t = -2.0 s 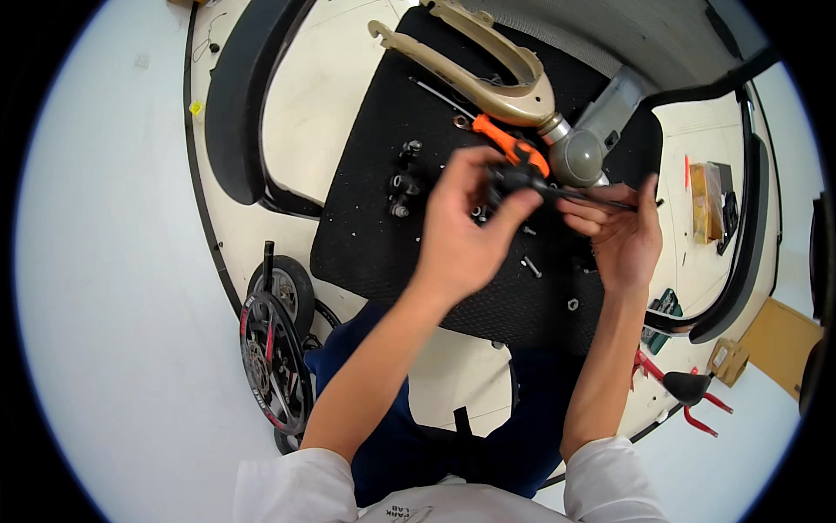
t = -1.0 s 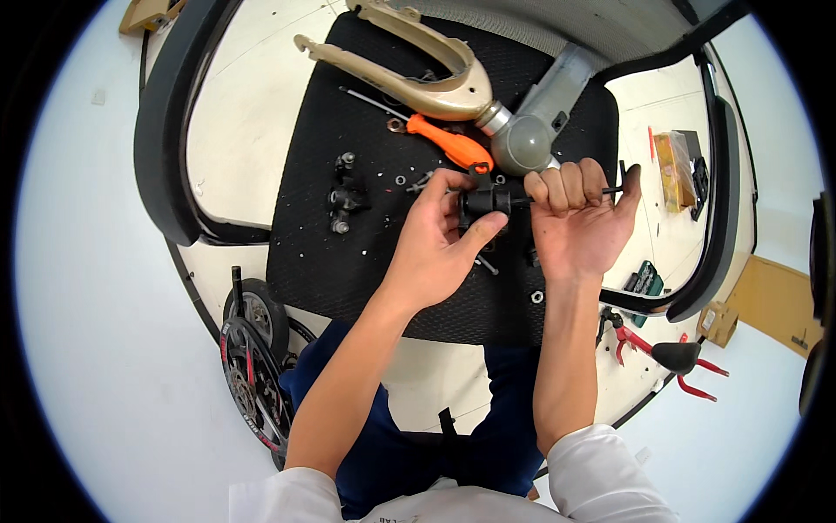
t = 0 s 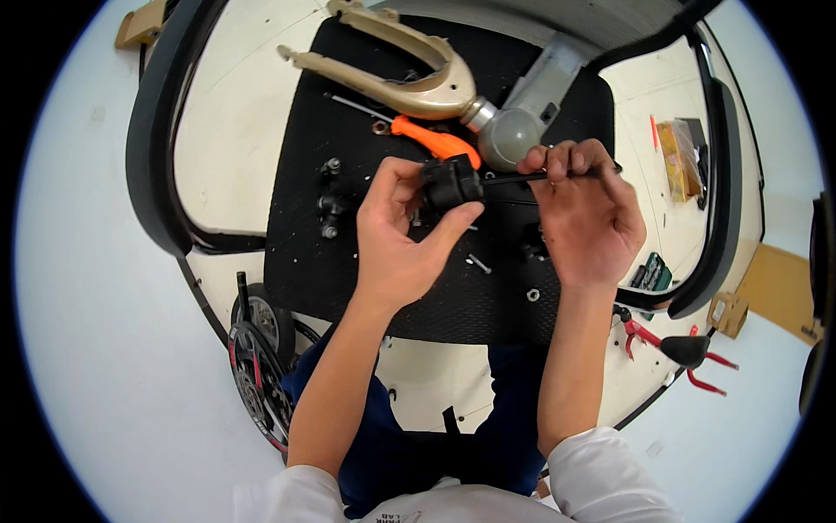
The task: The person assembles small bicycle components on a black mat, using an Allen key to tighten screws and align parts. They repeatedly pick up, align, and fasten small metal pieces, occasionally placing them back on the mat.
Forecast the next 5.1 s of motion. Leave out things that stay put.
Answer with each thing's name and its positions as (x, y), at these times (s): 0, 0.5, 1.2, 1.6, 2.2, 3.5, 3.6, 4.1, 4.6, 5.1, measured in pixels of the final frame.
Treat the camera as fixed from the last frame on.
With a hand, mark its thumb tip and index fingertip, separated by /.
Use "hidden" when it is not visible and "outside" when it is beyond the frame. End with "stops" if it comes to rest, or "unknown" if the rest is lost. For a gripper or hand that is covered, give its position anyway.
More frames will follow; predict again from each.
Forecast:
black brake caliper: (449, 184) (438, 177) (446, 176) (433, 176) (436, 183) (431, 200) (432, 199) (445, 199) (425, 209) (433, 207)
thick black Allen key: (549, 175) (558, 162) (546, 158) (539, 165) (529, 162) (517, 198) (529, 177) (514, 191) (500, 205) (485, 219)
left hand: (476, 208)/(439, 177) (465, 197)/(438, 164) (464, 197)/(431, 163) (457, 194)/(428, 163) (448, 198)/(414, 163) (407, 155)/(434, 164) (397, 154)/(428, 168) (419, 160)/(442, 180) (407, 162)/(427, 190) (416, 163)/(433, 187)
right hand: (616, 165)/(585, 178) (529, 157)/(518, 145) (529, 144)/(516, 154) (523, 162)/(510, 149) (524, 148)/(504, 158) (536, 152)/(506, 161) (537, 153)/(512, 181) (462, 196)/(466, 212) (489, 178)/(491, 184) (521, 217)/(519, 203)

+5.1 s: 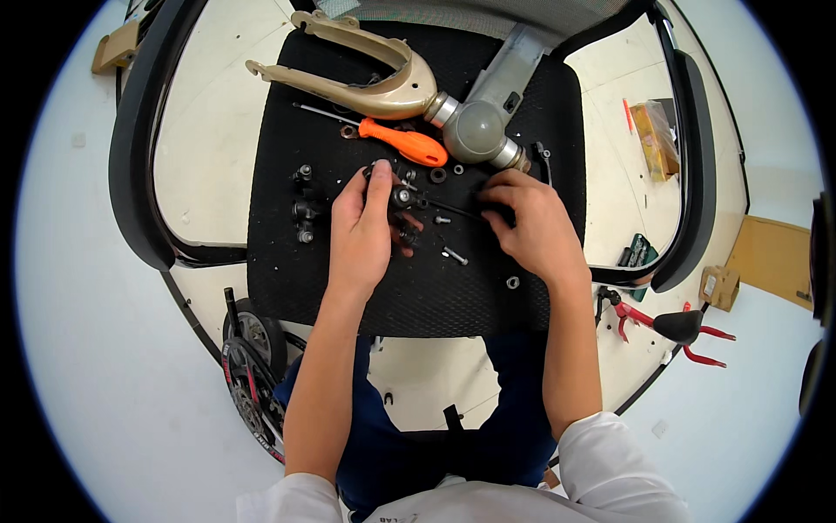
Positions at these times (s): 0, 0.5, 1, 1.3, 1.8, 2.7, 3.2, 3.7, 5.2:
black brake caliper: (404, 204) (420, 205) (435, 210) (445, 226) (453, 232) (442, 240) (450, 236) (446, 248) (437, 264)
thin black Allen key: hidden (527, 158) (526, 179) (516, 161) (504, 165) (455, 150) (457, 151) (459, 151) (413, 215)
small black caliper lever arm: (414, 200) (434, 199) hidden hidden hidden hidden hidden hidden hidden
left hand: (384, 162)/(403, 185) (400, 172)/(422, 185) (422, 163)/(444, 196) (448, 179)/(457, 211) (460, 187)/(467, 208) (442, 202)/(448, 224) (460, 197)/(469, 216) (459, 208)/(466, 235) (455, 218)/(463, 230)
right hand: (494, 206)/(490, 193) (569, 139)/(561, 132) (555, 121)/(529, 122) (550, 115)/(515, 118) (526, 117)/(502, 129) (450, 150)/(437, 149) (516, 119)/(492, 132) (462, 136)/(442, 161) (416, 221)/(410, 212)

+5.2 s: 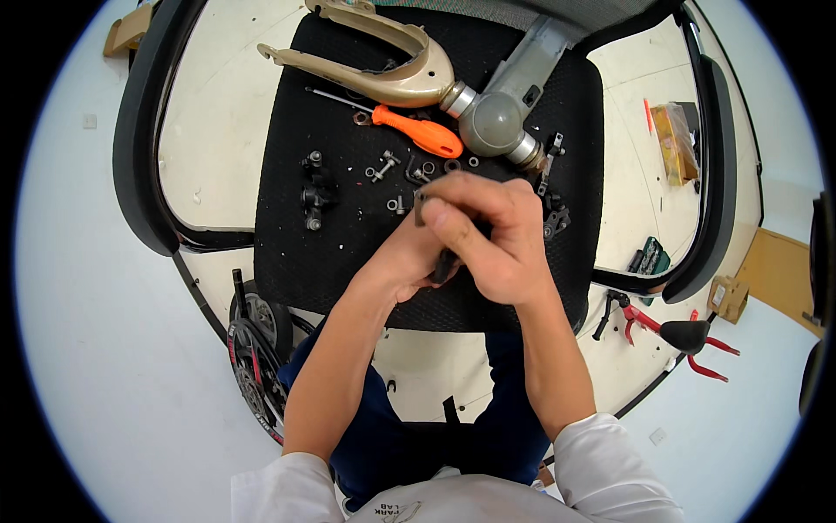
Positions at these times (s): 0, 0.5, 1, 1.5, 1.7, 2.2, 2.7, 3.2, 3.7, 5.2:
black brake caliper: (447, 259) (446, 262) (444, 266) (417, 242) (425, 242) (433, 222) (438, 222) (441, 216) stops
thin black Allen key: (423, 209) (441, 283) (459, 359) (482, 183) (475, 170) (456, 136) (464, 136) (472, 137) hidden (405, 150)
left hand: (467, 213)/(475, 225) (485, 250)/(484, 244) (475, 223)/(469, 258) (438, 190)/(438, 231) (439, 181)/(457, 207) (434, 165)/(445, 200) (436, 169)/(445, 199) (436, 166)/(433, 199) (437, 165)/(444, 193) (436, 177)/(416, 198)
right hand: (427, 216)/(421, 205) (414, 325)/(416, 318) (453, 383)/(465, 355) (508, 199)/(481, 142) (426, 255)/(387, 208) (465, 220)/(461, 184) (474, 218)/(455, 186) (468, 214)/(461, 191) (496, 253)/(471, 172) (450, 220)/(450, 200)

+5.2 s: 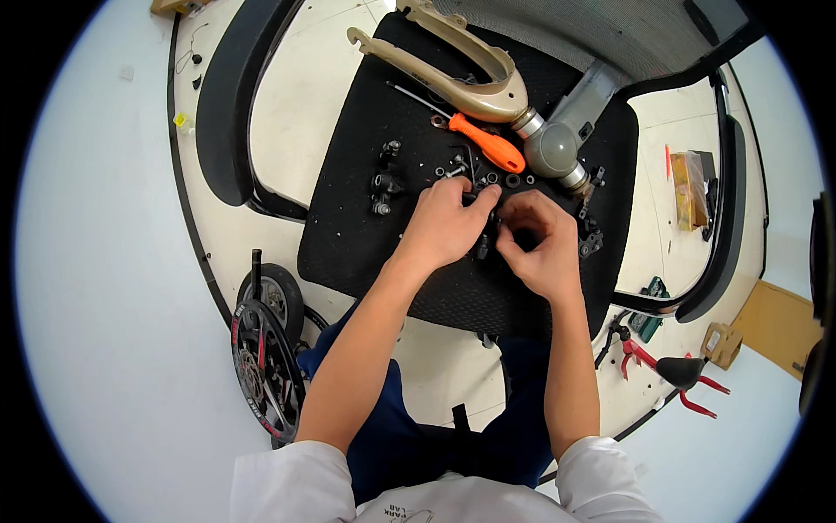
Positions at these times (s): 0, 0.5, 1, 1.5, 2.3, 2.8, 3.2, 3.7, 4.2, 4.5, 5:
black brake caliper: (487, 222) (474, 213) (484, 204) (487, 204) (500, 203) (503, 203) (499, 202) (500, 190) (505, 191) (506, 190) (504, 210)
left hand: (493, 187)/(469, 204) (478, 180)/(466, 198) (489, 165)/(476, 183) (490, 172)/(477, 187) (493, 170)/(479, 184) (497, 170)/(482, 183) (495, 170)/(478, 181) (510, 179)/(499, 176) (500, 172)/(493, 172) (499, 184)/(494, 175) (489, 192)/(498, 181)
right hand: (502, 228)/(504, 210) (498, 225)/(497, 209) (500, 209)/(502, 205) (502, 210)/(509, 202) (513, 198)/(516, 200) (518, 194)/(517, 202) (528, 194)/(521, 199) (523, 183)/(504, 197) (525, 188)/(515, 219) (507, 201)/(513, 227) (536, 199)/(519, 217)

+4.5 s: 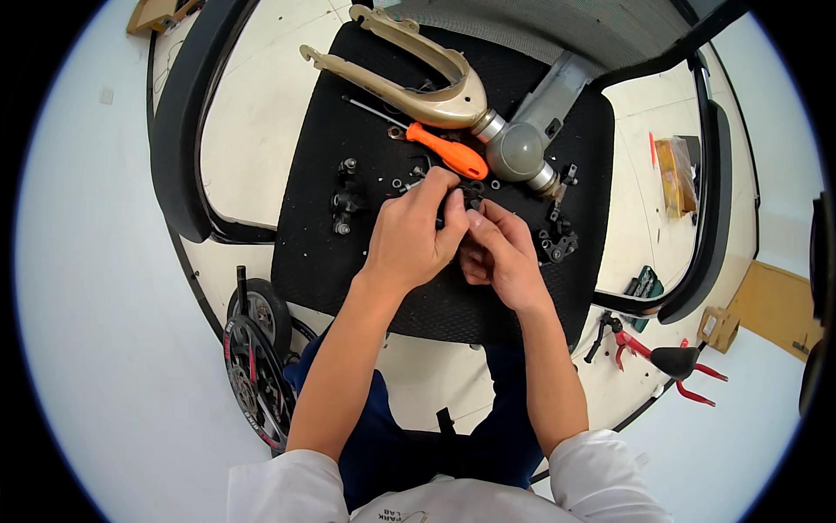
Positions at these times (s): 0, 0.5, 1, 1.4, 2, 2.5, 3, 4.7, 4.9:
black brake caliper: (466, 200) (465, 221) (479, 242) (477, 239) (425, 221) stops
black brake caliper with silver bolts: (346, 197) (346, 197) (346, 197) (346, 197) (344, 198) (382, 200) (411, 197) (402, 183) (382, 176)
small black caliper lever arm: hidden (481, 213) (485, 232) (510, 231) (500, 203) (448, 206) (439, 204) (422, 193) (399, 183)
left hand: (458, 195)/(453, 186) (445, 205)/(456, 192) (490, 191)/(489, 204) (490, 191)/(482, 205) (365, 203)/(329, 201) (394, 214)/(358, 188) (427, 213)/(405, 173) (392, 185)/(396, 159) (369, 175)/(372, 154)
right hand: (468, 211)/(477, 237) (497, 207)/(482, 226) (495, 201)/(492, 223) (514, 192)/(503, 221) (511, 181)/(507, 202) (454, 196)/(450, 196) (443, 208)/(442, 194) (506, 196)/(494, 186) (521, 211)/(516, 199)

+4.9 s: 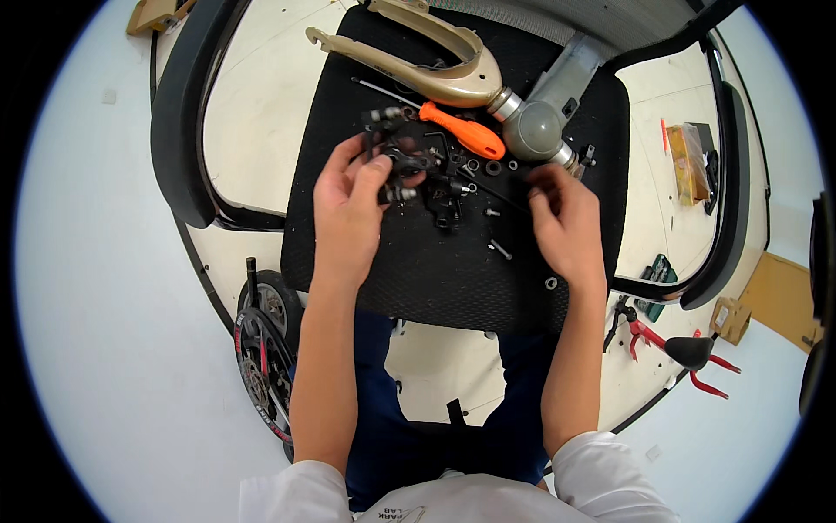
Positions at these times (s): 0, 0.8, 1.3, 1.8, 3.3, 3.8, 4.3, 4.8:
black brake caliper with silver bolts: (396, 157) (434, 167) (392, 153) (441, 161) (464, 165) (457, 160) (457, 163) (468, 161)
small black caliper lever arm: (414, 163) (447, 180) (406, 163) (454, 180) (479, 176) (470, 173) (470, 173) (479, 174)
long silver bolt: (500, 250) (497, 248) (495, 247) (468, 184) (482, 181) (475, 177) (476, 179) (484, 179)
left hand: (382, 155)/(385, 135) (429, 179)/(418, 141) (386, 156)/(377, 129) (451, 178)/(421, 134) (464, 191)/(444, 145) (457, 191)/(441, 145) (455, 193)/(440, 149) (464, 194)/(449, 148)
right hand: (539, 193)/(535, 181) (471, 195)/(466, 172) (508, 252)/(512, 237) (479, 199)/(483, 184) (493, 192)/(495, 194) (484, 191)/(488, 171) (474, 186)/(482, 174) (484, 185)/(491, 182)

